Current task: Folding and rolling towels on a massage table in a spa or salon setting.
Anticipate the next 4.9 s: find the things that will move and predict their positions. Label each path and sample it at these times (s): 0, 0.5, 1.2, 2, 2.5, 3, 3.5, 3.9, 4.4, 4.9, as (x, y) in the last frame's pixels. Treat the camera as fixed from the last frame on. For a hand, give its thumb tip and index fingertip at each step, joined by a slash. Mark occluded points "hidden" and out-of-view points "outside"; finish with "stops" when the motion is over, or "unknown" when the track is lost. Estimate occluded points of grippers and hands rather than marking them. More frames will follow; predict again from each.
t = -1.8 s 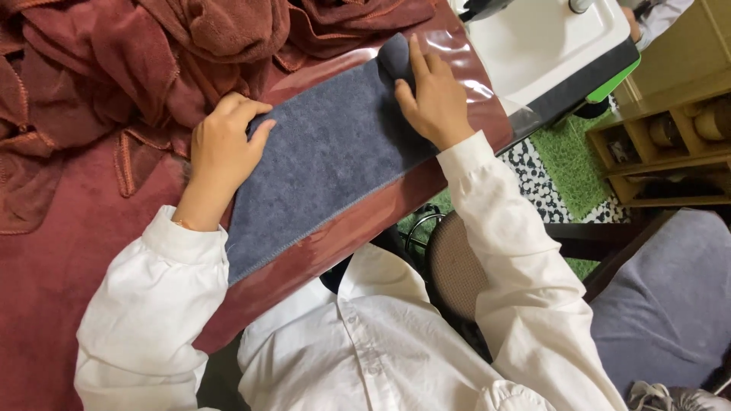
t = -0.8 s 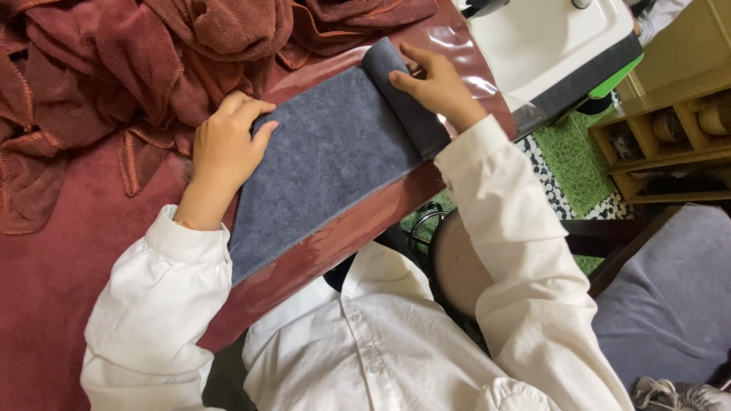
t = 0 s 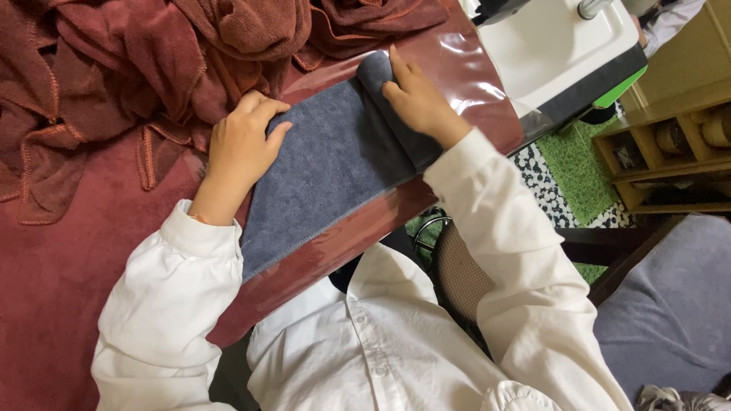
blue-gray towel: (337, 158) (321, 165) (362, 135) (400, 119) (405, 112) (395, 118) (382, 126) (388, 119) (381, 129) (379, 129)
left hand: (288, 125)/(286, 111) (289, 127)/(287, 109) (293, 130)/(293, 110) (292, 136)/(292, 120) (334, 195)/(337, 175) (290, 196)/(304, 191) (293, 192)/(307, 189) (295, 196)/(309, 184) stops
right hand: (386, 84)/(384, 50) (348, 116)/(367, 69) (397, 84)/(407, 62) (437, 66)/(450, 28) (413, 77)/(430, 40) (413, 77)/(435, 33) (396, 78)/(430, 20) (409, 57)/(422, 22) (373, 54)/(409, 41) (377, 45)/(378, 41)

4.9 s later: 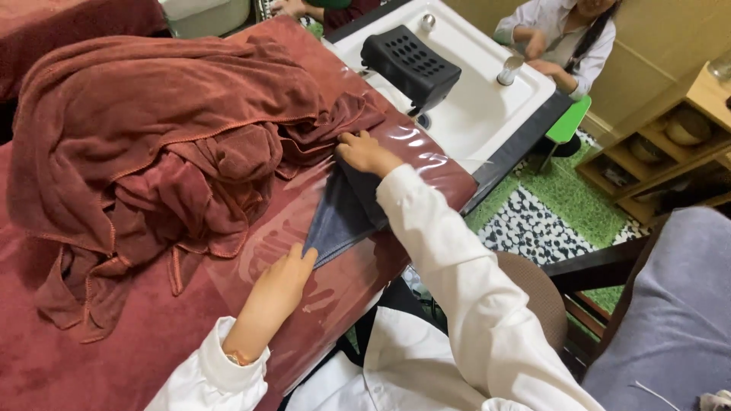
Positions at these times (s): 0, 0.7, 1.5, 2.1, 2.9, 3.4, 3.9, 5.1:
blue-gray towel: (352, 205) (339, 211) (319, 187) (327, 190) (332, 208) (316, 187) (306, 198) (339, 205)
left hand: (295, 275)/(306, 264) (297, 260)/(306, 245) (356, 209)/(356, 195) (379, 223)/(387, 215) (371, 236)/(356, 235) unknown
right hand: (336, 147)/(339, 144) (312, 165)/(325, 147) (305, 143)/(309, 139) (319, 172)/(311, 146) (308, 185)/(299, 150) (321, 173)/(312, 136) (329, 167)/(330, 132) (367, 246)/(361, 228)

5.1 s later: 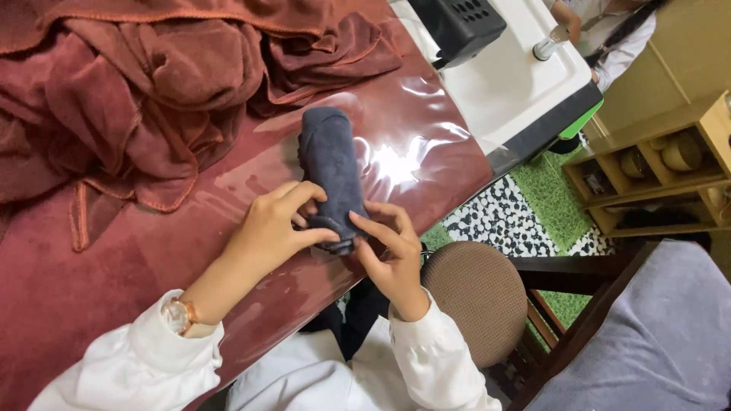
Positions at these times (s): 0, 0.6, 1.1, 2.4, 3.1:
blue-gray towel: (330, 174) (305, 184) (309, 183) (330, 184) (342, 182)
left hand: (335, 233)/(325, 200) (348, 246)/(336, 235) (331, 253)/(337, 248) (336, 249)/(335, 260) (343, 246)/(333, 255)
right hand: (356, 235)/(354, 212) (351, 229)/(347, 228) (344, 232)/(344, 233) (340, 252)/(353, 246) (334, 257)/(345, 251)

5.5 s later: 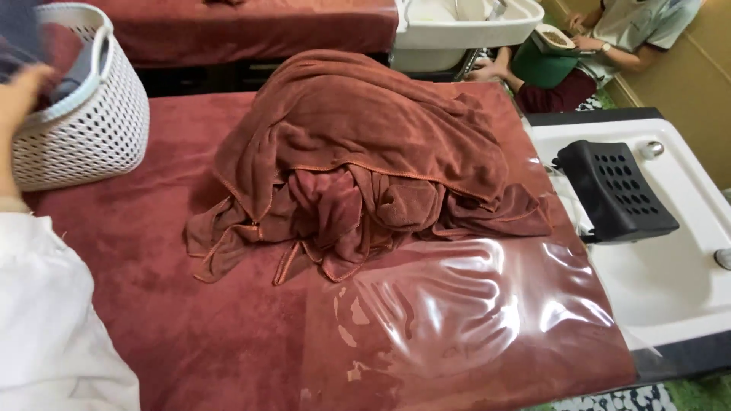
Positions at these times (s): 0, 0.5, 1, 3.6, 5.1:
rust-red towel: (360, 123) (360, 123) (360, 123) outside outside

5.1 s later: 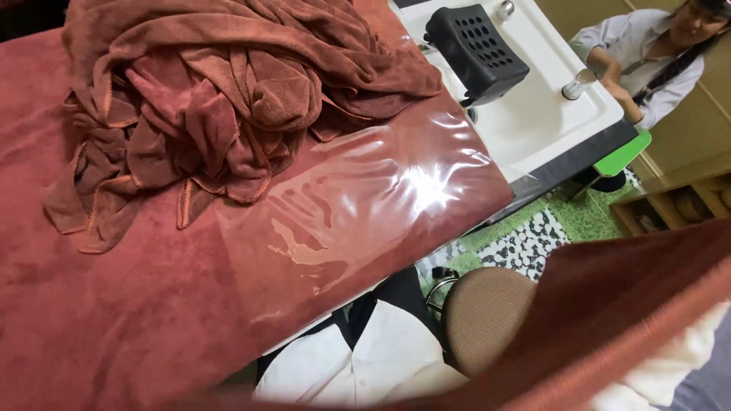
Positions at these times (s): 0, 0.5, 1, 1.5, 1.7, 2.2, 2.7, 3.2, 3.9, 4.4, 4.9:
rust-red towel: (605, 325) (292, 251) (294, 258) (312, 250) (314, 243) (314, 247) (307, 251) (314, 248) (322, 271) (314, 240) (318, 235)
left hand: (610, 195)/(603, 188) (80, 246)/(70, 244) (76, 260)/(62, 260) (81, 256)/(67, 260) (79, 256)/(68, 259) (84, 254)/(69, 260) (78, 256)/(67, 258) (80, 258)/(69, 261) (80, 260)/(67, 257) (78, 276)/(69, 259) (76, 266)/(72, 266)
right hand: (719, 198)/outside (473, 91)/(470, 88) (470, 101)/(472, 95) (355, 304)/(347, 306) outside outside outside outside (238, 252)/(237, 246) (282, 194)/(282, 189) (289, 181)/(292, 180)

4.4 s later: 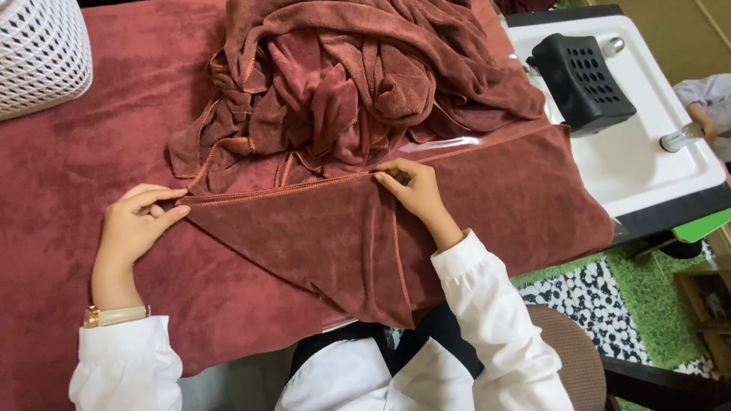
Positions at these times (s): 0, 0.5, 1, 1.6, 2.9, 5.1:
rust-red towel: (394, 226) (398, 222) (396, 225) (433, 227) (424, 220) (396, 225)
left hand: (185, 208)/(182, 192) (185, 200)/(183, 199) (179, 197)/(177, 200) (234, 197)/(233, 177) (382, 189)/(402, 177) unknown
right hand: (376, 175)/(376, 171) (384, 165)/(386, 165) (383, 166)/(399, 172) (438, 325)/(442, 323) (424, 323)/(427, 329) (404, 333)/(402, 330)

